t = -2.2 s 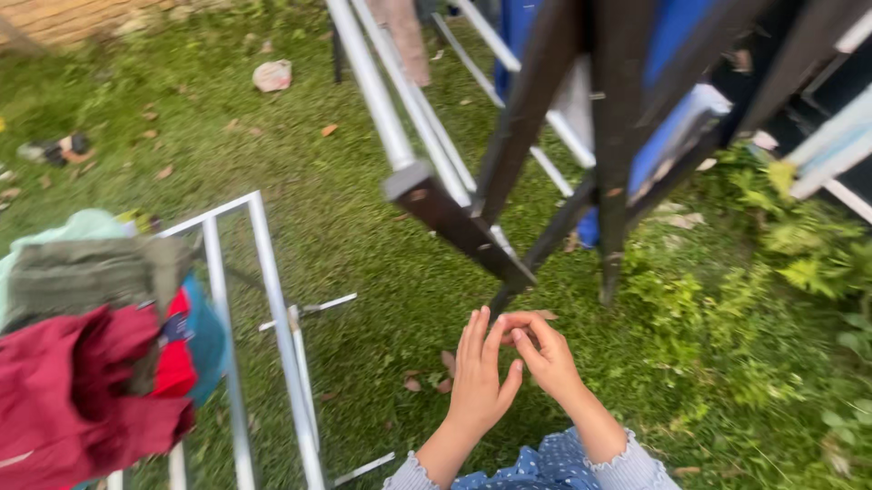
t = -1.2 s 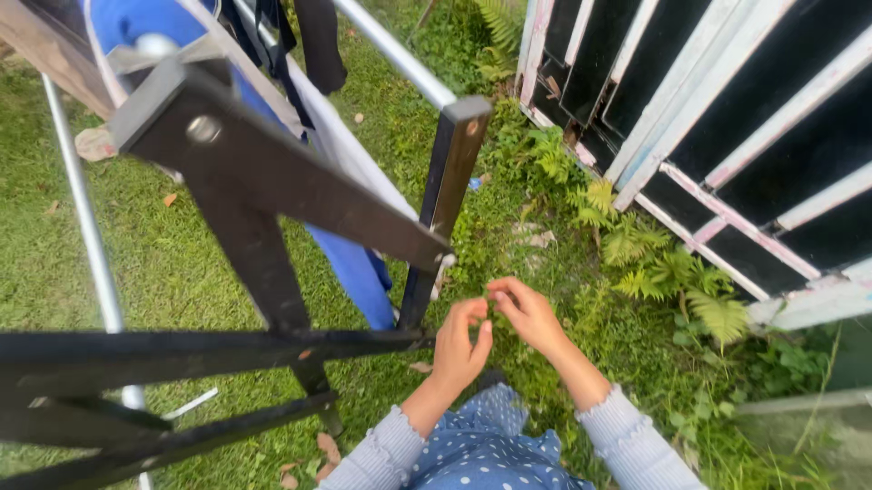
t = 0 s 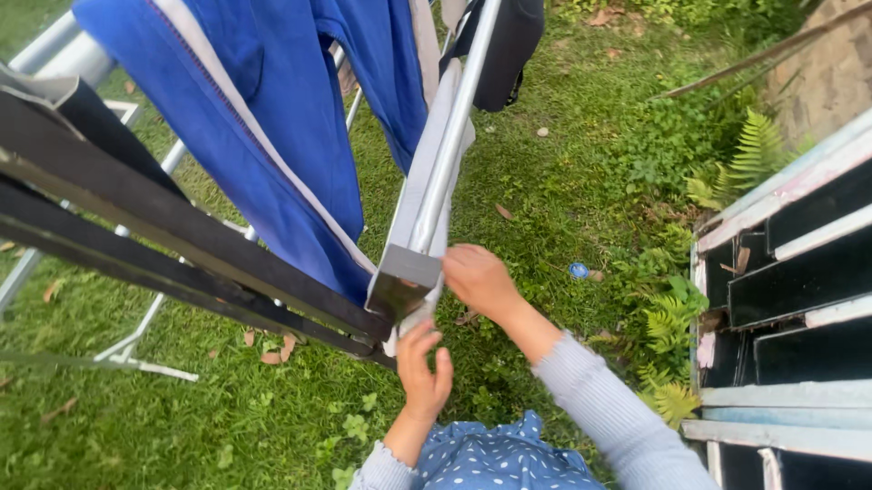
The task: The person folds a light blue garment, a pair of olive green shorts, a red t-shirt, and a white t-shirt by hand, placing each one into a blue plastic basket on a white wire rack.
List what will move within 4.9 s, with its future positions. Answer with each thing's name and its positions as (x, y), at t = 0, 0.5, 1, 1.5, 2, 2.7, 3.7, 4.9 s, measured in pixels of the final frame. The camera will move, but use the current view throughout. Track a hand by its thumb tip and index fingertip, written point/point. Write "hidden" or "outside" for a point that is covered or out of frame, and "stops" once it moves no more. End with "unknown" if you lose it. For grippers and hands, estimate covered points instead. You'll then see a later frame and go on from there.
white printed t-shirt: (433, 191) (443, 257) (538, 330) (430, 340) (299, 389) (213, 348) (167, 370) (225, 442)
left hand: (443, 349)/(439, 336) (475, 295)/(467, 275) (484, 364)/(485, 342) (389, 351)/(391, 333) (229, 467)/(236, 435) (177, 454)/(202, 409) (144, 431)/(162, 387) (196, 469)/(207, 411)
right hand: (442, 271)/(437, 260) (536, 384)/(525, 376) (519, 365)/(522, 343) (405, 323)/(391, 300) (296, 314)/(294, 317) (141, 232)/(122, 251) (147, 257)/(129, 228) (231, 440)/(225, 445)

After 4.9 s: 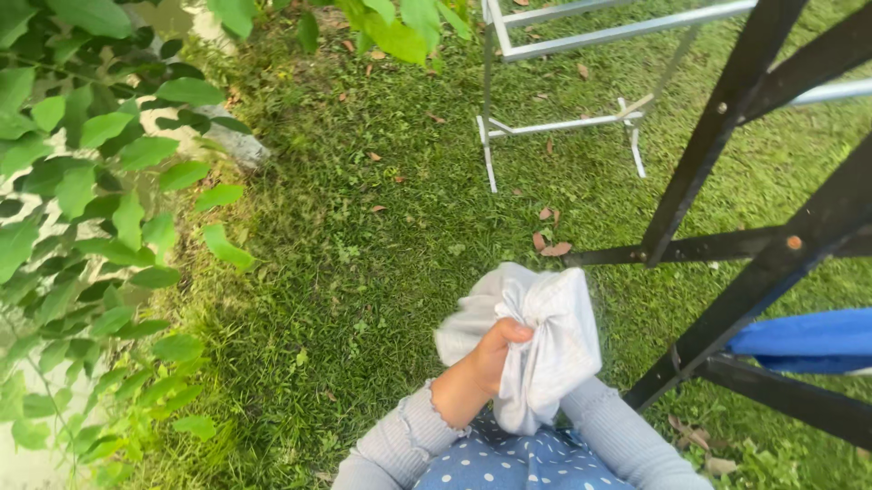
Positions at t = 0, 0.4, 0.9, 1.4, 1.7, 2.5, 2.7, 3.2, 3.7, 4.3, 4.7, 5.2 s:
white printed t-shirt: (534, 340) (484, 325) (550, 266) (565, 326) (552, 319) (527, 338) (538, 317) (590, 275) (556, 285) (543, 298) (556, 300) (514, 312)
left hand: (524, 331)/(572, 330) (438, 271)/(468, 256) (443, 268)/(435, 262) (540, 274)/(553, 284) (523, 279)/(556, 252) (545, 301)/(552, 287) (540, 290)/(519, 266) (504, 303)/(495, 291) (535, 262)/(544, 253) (508, 283)/(509, 269) (499, 280)/(527, 276) (512, 284)/(540, 258)
right hand: (518, 322)/(511, 313) (491, 306)/(489, 300) (693, 244)/(672, 237) (579, 290)/(563, 264) (565, 298)/(579, 264) (552, 308)/(542, 290) (576, 267)/(566, 251) (696, 227)/(697, 217) (625, 242)/(639, 229) (610, 254)/(585, 247) (614, 230)/(611, 228) (519, 269)/(510, 263)

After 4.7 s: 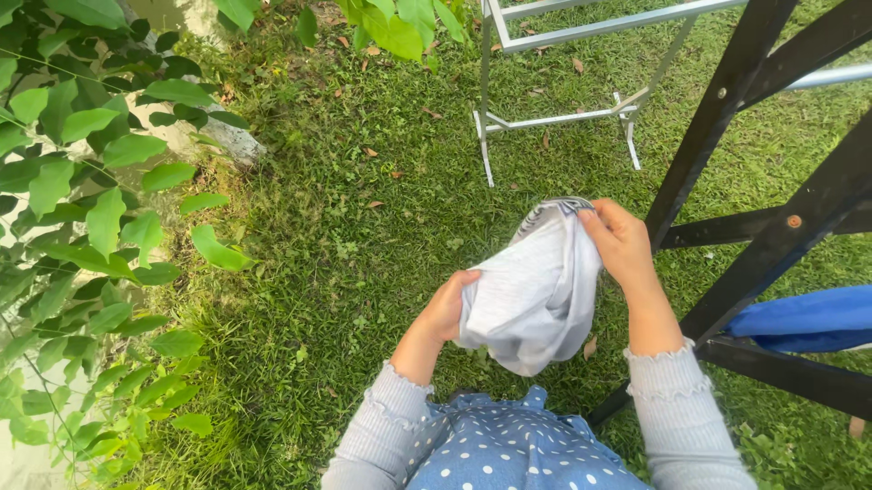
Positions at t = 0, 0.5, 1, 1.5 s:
white printed t-shirt: (534, 289) (494, 305) (495, 298) (516, 288)
left hand: (477, 274)/(504, 268) (488, 277)/(514, 249) (466, 270)/(493, 242) (460, 265)/(468, 257)
right hand: (583, 216)/(581, 213) (497, 261)/(487, 256) (484, 274)/(477, 258) (600, 230)/(611, 206)

